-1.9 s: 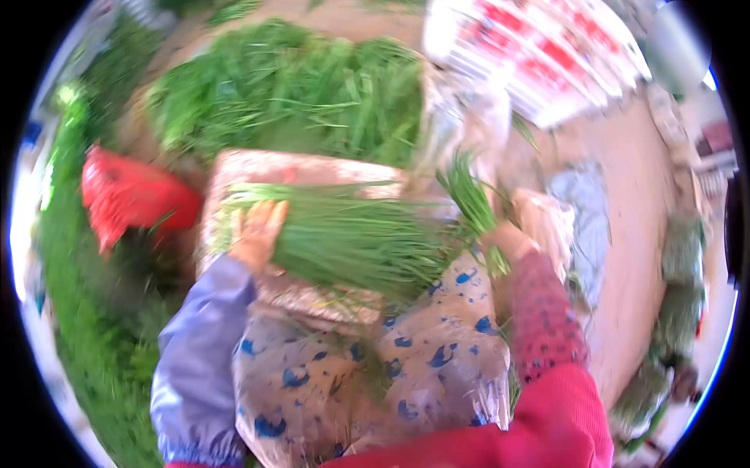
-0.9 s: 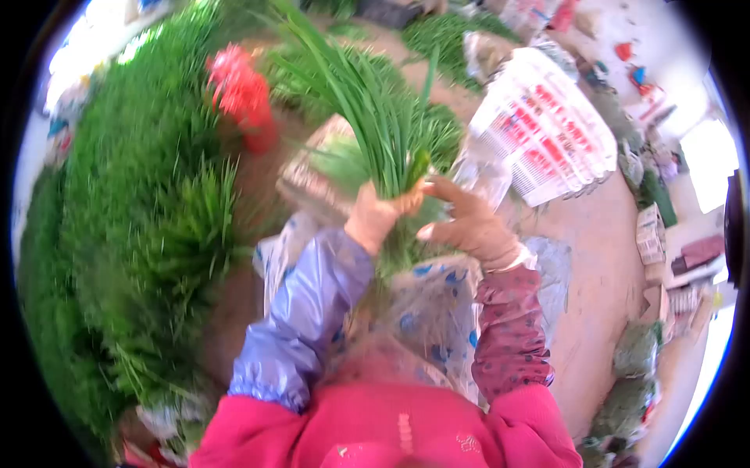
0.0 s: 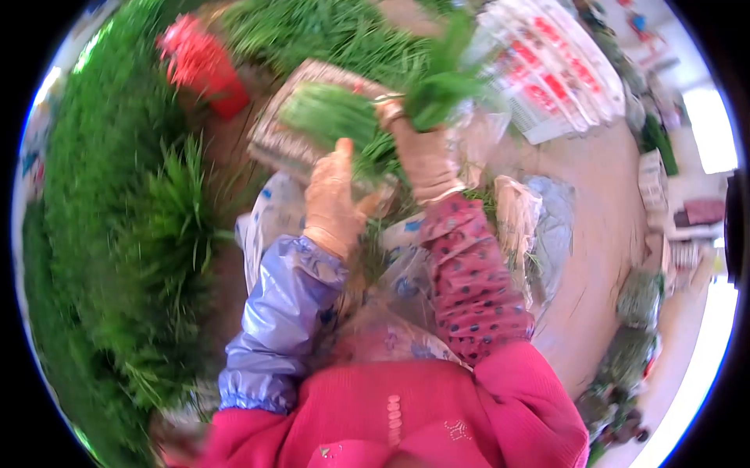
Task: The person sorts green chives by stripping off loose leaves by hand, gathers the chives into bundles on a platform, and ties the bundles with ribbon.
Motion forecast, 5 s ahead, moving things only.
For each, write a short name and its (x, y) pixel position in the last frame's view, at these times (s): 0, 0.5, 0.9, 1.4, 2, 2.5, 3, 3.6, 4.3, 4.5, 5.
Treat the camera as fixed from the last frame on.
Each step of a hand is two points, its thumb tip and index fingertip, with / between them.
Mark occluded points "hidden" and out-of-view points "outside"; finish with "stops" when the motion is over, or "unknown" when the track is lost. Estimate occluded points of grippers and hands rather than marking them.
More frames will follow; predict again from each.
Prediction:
small bunch of green chives: (428, 105) (435, 240) (345, 246) (357, 303) (348, 320) (334, 300) (321, 293) (313, 295) (323, 299) (330, 298) (331, 293)
left hand: (377, 202)/(348, 147) (363, 207)/(427, 207) (357, 242)/(380, 223) (346, 347)/(362, 326) (339, 340)/(352, 335) (324, 325)/(339, 316) (325, 322)/(308, 276) (321, 327)/(303, 285) (331, 335)/(321, 291) (337, 332)/(326, 283) (334, 331)/(326, 285)
right hand: (385, 113)/(386, 115) (417, 220)/(412, 213) (432, 310)/(390, 271) (446, 226)/(414, 211) (518, 184)/(514, 190) (418, 257)/(415, 242) (405, 262)/(409, 248) (507, 241)/(516, 225) (492, 214)/(485, 207) (524, 230)/(521, 219) (416, 346)/(413, 345)

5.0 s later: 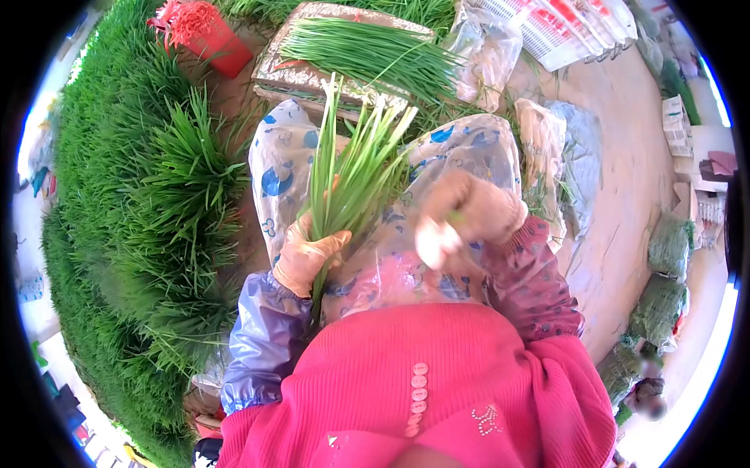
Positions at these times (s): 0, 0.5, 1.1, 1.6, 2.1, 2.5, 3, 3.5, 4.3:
small bunch of green chives: (341, 197) (390, 231) (392, 229) (341, 208) (335, 198) (352, 203) (359, 207) (358, 207) (354, 212)
left hand: (346, 240)/(335, 190) (364, 278)/(373, 231) (360, 279)/(372, 230) (332, 263)/(342, 225) (333, 249)/(343, 214) (342, 256)/(351, 218) (349, 258)/(358, 223) (355, 254)/(361, 218) (345, 259)/(355, 222)
right hand: (438, 232)/(435, 235) (494, 130)/(429, 124) (520, 140)/(502, 114) (608, 115)/(606, 107) (416, 158)/(407, 151) (438, 115)/(434, 122) (437, 128)/(427, 123) (457, 157)/(451, 164) (568, 153)/(572, 141)

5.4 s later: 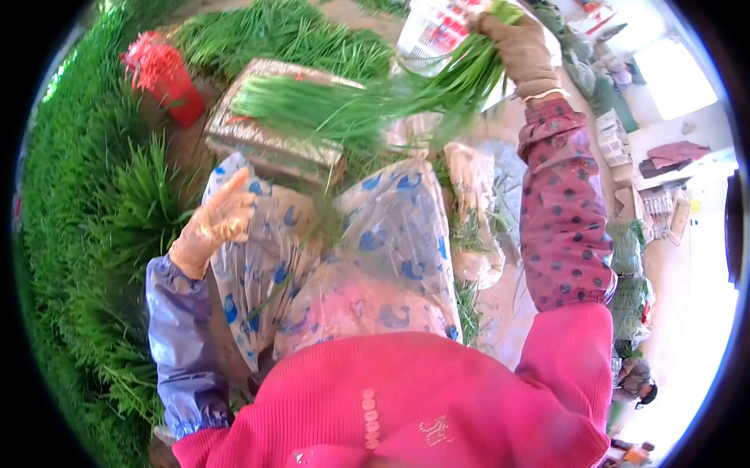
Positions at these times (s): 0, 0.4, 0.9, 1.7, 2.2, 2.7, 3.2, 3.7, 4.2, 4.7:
small bunch of green chives: (393, 99) (325, 153) (314, 232) (249, 94) (434, 94) (305, 83) (324, 104) (328, 128) stops
left hand: (241, 221)/(243, 177) (297, 134)/(304, 71) (334, 202)/(351, 189) (230, 38)/(230, 26) (319, 145)/(285, 134) (344, 177)/(339, 168) (275, 121)/(294, 75) (270, 134)/(285, 86) (277, 120)/(289, 84) (275, 120)/(290, 84)
right hand: (479, 17)/(476, 12) (295, 92)/(295, 86) (286, 173)/(270, 138) (270, 137)/(281, 64) (424, 89)/(427, 76) (309, 79)/(308, 61) (289, 107)/(293, 85) (394, 114)/(391, 110) (391, 127)/(389, 127) (384, 102)/(385, 107)

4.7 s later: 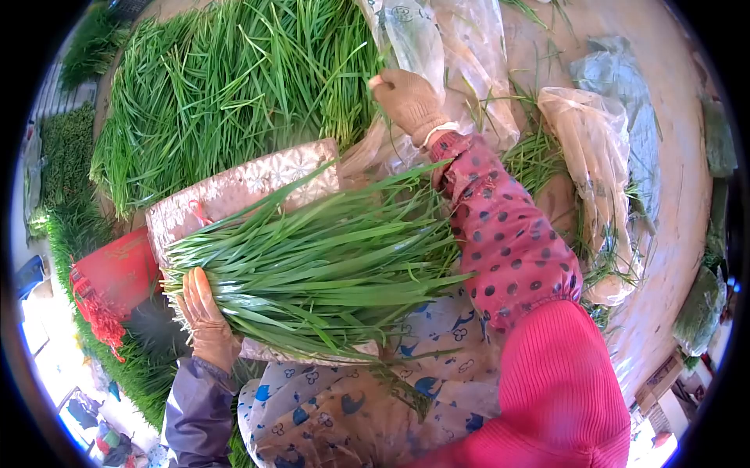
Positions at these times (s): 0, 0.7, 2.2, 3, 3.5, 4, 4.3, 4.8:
thick bunch of green chives: (349, 73) (349, 73) (402, 59) (420, 45) (429, 45) (408, 43) (399, 34) (439, 29)
left hand: (236, 313)/(194, 272) (234, 313)/(195, 271) (354, 90)/(325, 134) (388, 87)/(371, 92) (380, 84)/(358, 85) (397, 96)/(364, 96) (383, 118)/(357, 88) (382, 112)/(357, 87)
right hand: (377, 92)/(385, 93) (311, 123)/(327, 137) (417, 53)/(402, 61) (428, 42)/(417, 49) (436, 51)/(416, 67) (409, 82)/(412, 80) (405, 64)/(412, 67) (424, 58)/(423, 69)

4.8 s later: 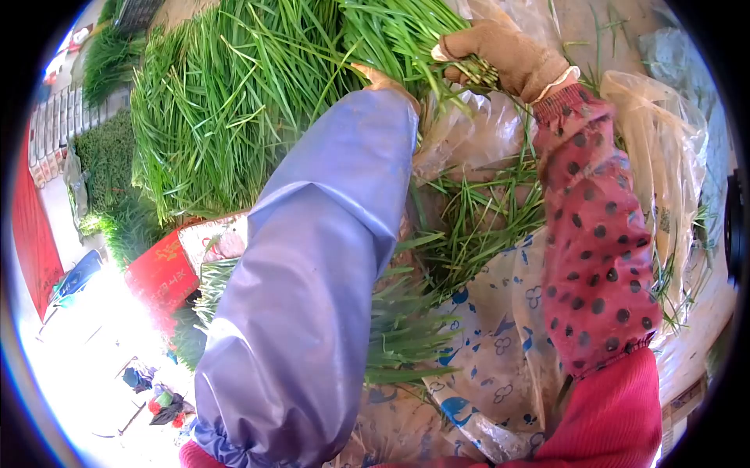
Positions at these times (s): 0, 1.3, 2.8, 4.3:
thick bunch of green chives: (410, 35) (549, 43) (678, 127) hidden
left hand: (409, 106)/(376, 77) (470, 118)/(443, 106) (639, 215)/(620, 91) outside
right hand: (437, 49)/(440, 62) (565, 92)/(550, 95) (649, 133)/(646, 96) unknown

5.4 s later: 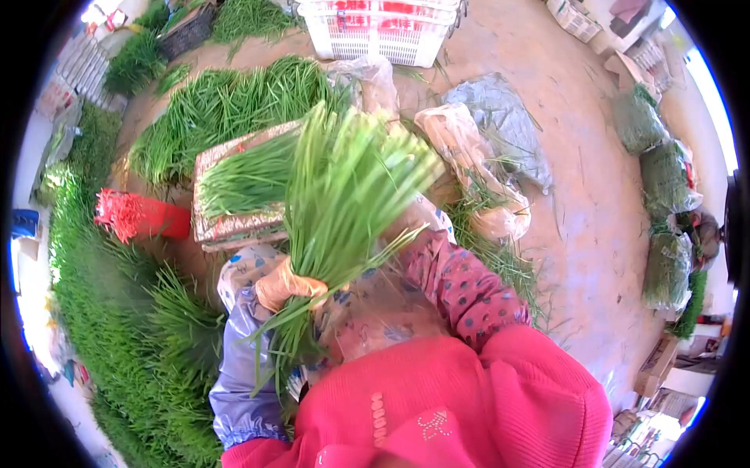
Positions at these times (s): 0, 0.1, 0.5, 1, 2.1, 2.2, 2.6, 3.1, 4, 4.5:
thick bunch of green chives: (340, 211) (350, 237) (369, 267) (342, 256) (365, 261) (370, 261) (368, 277) (374, 272) (383, 274) (384, 272)
left hand: (323, 294)/(341, 269) (324, 318)/(341, 291) (342, 333)/(353, 299) (330, 323)/(335, 293) (314, 287)/(358, 261) (319, 283)/(368, 262) (327, 288)/(375, 271) (323, 291)/(360, 273) (331, 288)/(384, 275) (326, 295)/(366, 279)
right hand: (403, 157)/(356, 154) (406, 155)/(364, 153) (414, 150)/(400, 156) (531, 134)/(528, 137) (514, 210)/(524, 190) (479, 218)/(485, 188) (398, 220)/(395, 206) (543, 179)/(538, 181) (451, 219)/(452, 200) (477, 156)/(487, 168)

